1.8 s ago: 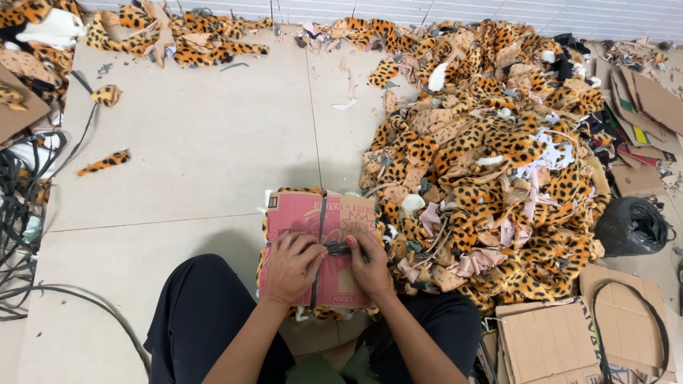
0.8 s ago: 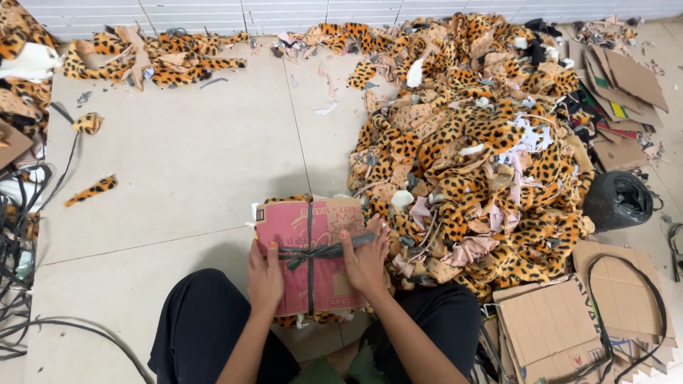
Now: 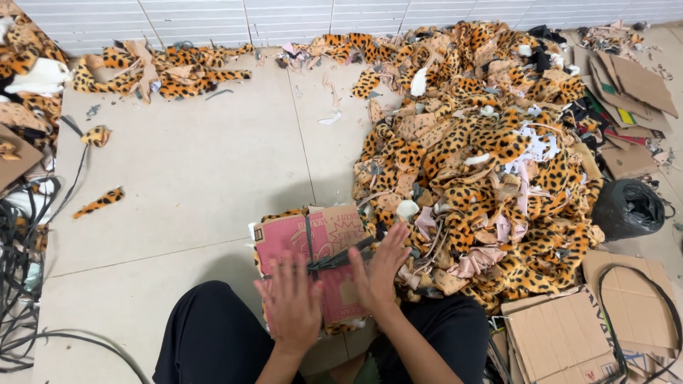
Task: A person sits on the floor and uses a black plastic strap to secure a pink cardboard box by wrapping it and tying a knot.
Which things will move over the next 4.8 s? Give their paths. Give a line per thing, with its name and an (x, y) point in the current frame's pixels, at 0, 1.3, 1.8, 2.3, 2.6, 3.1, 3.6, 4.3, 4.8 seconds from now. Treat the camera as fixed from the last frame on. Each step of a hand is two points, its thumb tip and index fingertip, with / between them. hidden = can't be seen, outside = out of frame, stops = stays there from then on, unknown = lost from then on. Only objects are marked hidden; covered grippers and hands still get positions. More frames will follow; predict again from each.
pink cardboard bundle tied with black strap: (313, 267) (316, 272) (319, 268) (319, 271) (315, 273) (313, 272) (313, 280) (341, 298) outside
left hand: (320, 284)/(300, 254) (329, 274)/(319, 238) (319, 254)/(298, 229) (249, 270)/(260, 265) (257, 269)/(276, 264) (267, 274)/(275, 270) (271, 274)/(281, 274) (294, 285)/(299, 272) (503, 350)/(493, 338)
right hand: (353, 251)/(399, 224) (315, 271)/(323, 231) (320, 256)/(327, 227) (368, 253)/(377, 243) (359, 262)/(371, 255) (355, 271)/(373, 255) (372, 269)/(355, 273) (424, 307)/(408, 287) outside

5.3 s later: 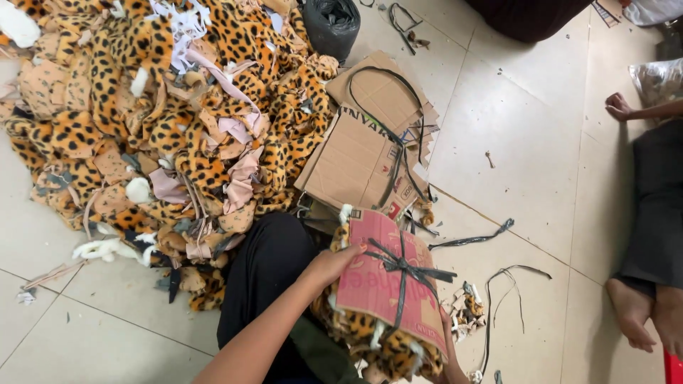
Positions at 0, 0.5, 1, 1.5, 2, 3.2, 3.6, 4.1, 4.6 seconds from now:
pink cardboard bundle tied with black strap: (391, 286) (392, 261) (387, 271) (373, 252) stops
plain brown cardboard square: hidden hidden hidden hidden hidden hidden hidden (67, 271) (84, 365)
stack of brown cardboard sheets with black lettering: (357, 165) (357, 165) (357, 165) (357, 165) (374, 136) (325, 134) (314, 149) (327, 155) (327, 155)
left hand: (380, 245)/(347, 258) (360, 228)/(364, 226) (366, 245)/(341, 234) (340, 186)/(330, 184) (353, 164)/(319, 176) (305, 162)/(270, 139) (285, 168)/(271, 169) (27, 332)/(13, 329) (145, 379)/(115, 381)
right hand: (435, 322)/(408, 318) (438, 289)/(415, 288) (430, 289)/(407, 290) (422, 192)/(439, 181) (383, 168)/(422, 175) (339, 163)/(362, 161) (324, 177)/(348, 160) (205, 262)/(194, 239) (166, 331)/(170, 309)

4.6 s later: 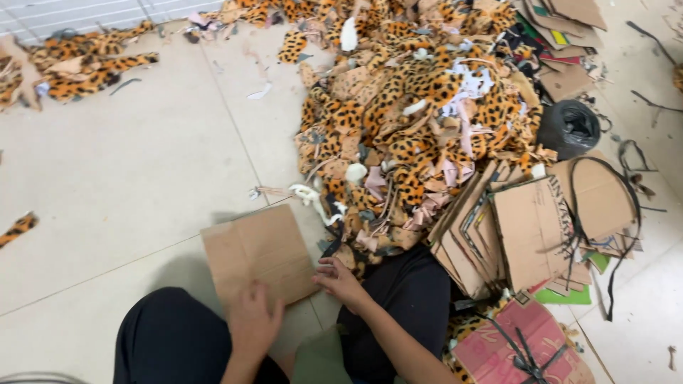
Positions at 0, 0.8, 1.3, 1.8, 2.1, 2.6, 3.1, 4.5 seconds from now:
plain brown cardboard square: (259, 259) (256, 256) (259, 259) (263, 261) (262, 258) (264, 251) (266, 246) (258, 250)
left hand: (282, 299)/(266, 284) (222, 270)/(213, 268) (227, 280)/(210, 267) (237, 276)/(203, 256) (240, 273)/(208, 247) (240, 266)/(212, 242) (243, 260)/(229, 241) (341, 248)/(332, 243)
right hand: (314, 277)/(319, 263) (303, 273)/(308, 262) (303, 275)/(309, 265) (274, 219)/(269, 202) (266, 187)/(264, 168) (265, 213)/(266, 191) (266, 265)/(265, 241) (370, 239)/(368, 226)

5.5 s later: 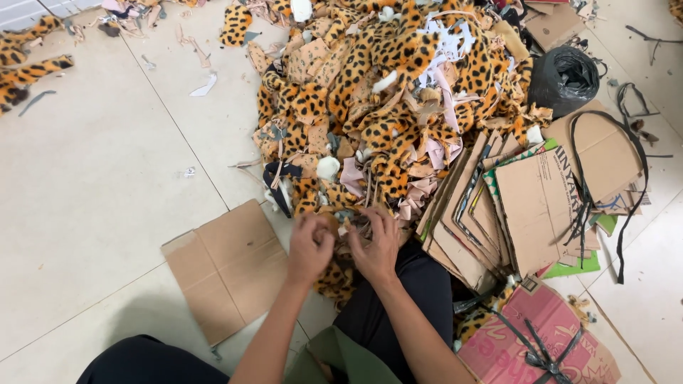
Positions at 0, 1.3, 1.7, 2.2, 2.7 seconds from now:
bunch of leopard-print fabric scraps: (392, 94) (375, 103) (355, 190) (346, 202) (352, 201)
left hand: (325, 230)/(327, 227) (374, 103)/(351, 98) (355, 212)/(330, 206) (331, 240)/(308, 227) (331, 221)/(319, 215)
right hand: (354, 226)/(358, 213) (371, 143)/(379, 107) (368, 232)/(387, 182) (349, 221)/(356, 201) (359, 203)/(366, 204)

